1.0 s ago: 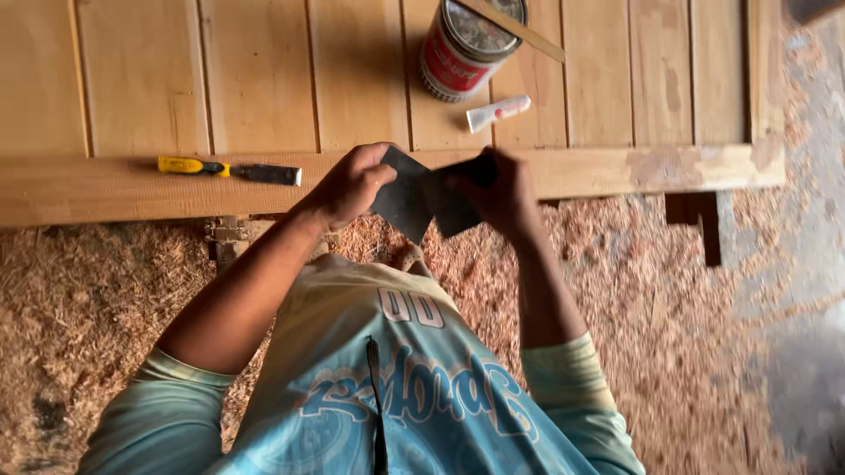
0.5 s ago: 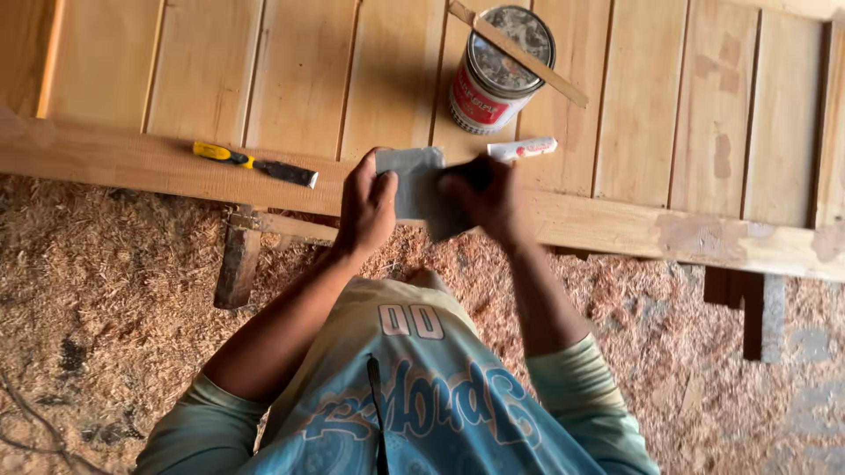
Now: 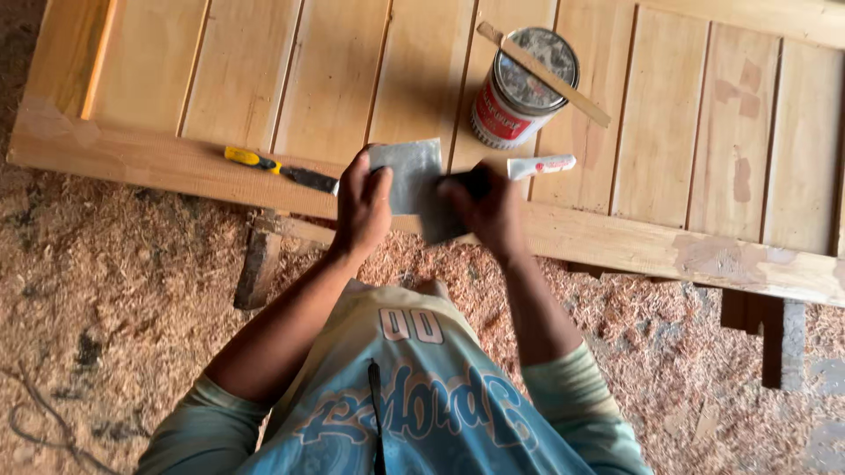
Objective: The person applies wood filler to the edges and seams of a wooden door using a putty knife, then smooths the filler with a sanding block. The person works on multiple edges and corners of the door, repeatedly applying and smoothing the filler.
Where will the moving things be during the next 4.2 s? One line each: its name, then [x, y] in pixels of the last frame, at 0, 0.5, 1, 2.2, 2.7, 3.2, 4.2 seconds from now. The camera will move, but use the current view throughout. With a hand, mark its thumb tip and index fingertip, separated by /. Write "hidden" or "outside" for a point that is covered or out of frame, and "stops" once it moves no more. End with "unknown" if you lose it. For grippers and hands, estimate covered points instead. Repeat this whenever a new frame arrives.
flat metal putty scraper: [405, 177] [384, 168] [389, 199] [304, 193] [236, 198] [268, 201] [258, 178]
flat metal putty scraper: [452, 207] [463, 167] [442, 183] [324, 155] [304, 161] [371, 174] [330, 205]
left hand: [387, 167]/[393, 160] [412, 163]/[423, 183] [422, 169]/[438, 184] [310, 148]/[337, 154] [214, 194]/[238, 192] [236, 205]/[240, 194] [231, 176]/[226, 170]
right hand: [445, 190]/[460, 188] [483, 151]/[490, 145] [453, 169]/[470, 174] [318, 137]/[334, 140] [315, 136]/[326, 138] [376, 188]/[390, 163] [335, 214]/[344, 206]

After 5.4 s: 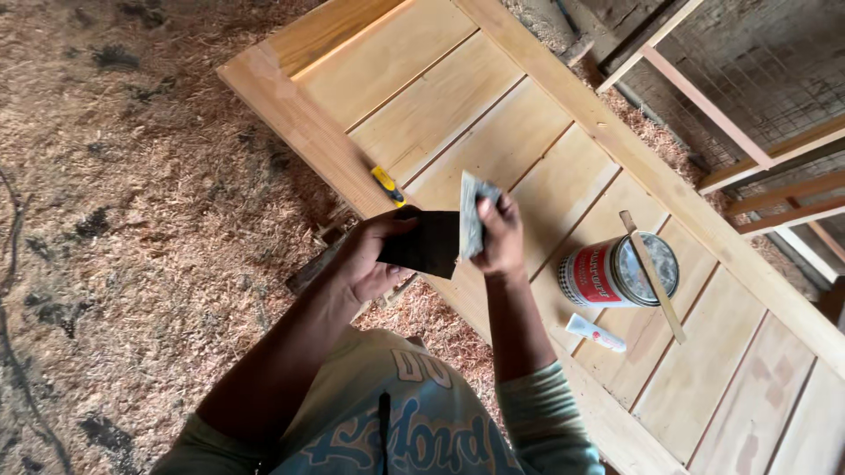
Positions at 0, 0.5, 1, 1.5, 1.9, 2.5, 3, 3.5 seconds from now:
flat metal putty scraper: [421, 243] [451, 240] [442, 216] [257, 210] [200, 242] [207, 247] [204, 219] [227, 192]
flat metal putty scraper: [474, 216] [525, 267] [499, 274] [340, 233] [261, 199] [257, 195] [254, 190] [210, 212]
left hand: [410, 213]/[415, 222] [450, 221]/[453, 199] [437, 207]/[431, 205] [269, 207]/[263, 210] [181, 235]/[189, 241] [194, 241]/[211, 244] [169, 217]/[186, 211] [198, 203]/[225, 205]
right hand: [486, 202]/[477, 193] [529, 255]/[545, 258] [506, 264]/[514, 273] [345, 216]/[341, 211] [256, 205]/[254, 203] [241, 242]/[237, 233] [266, 196]/[257, 185] [233, 229]/[217, 212]

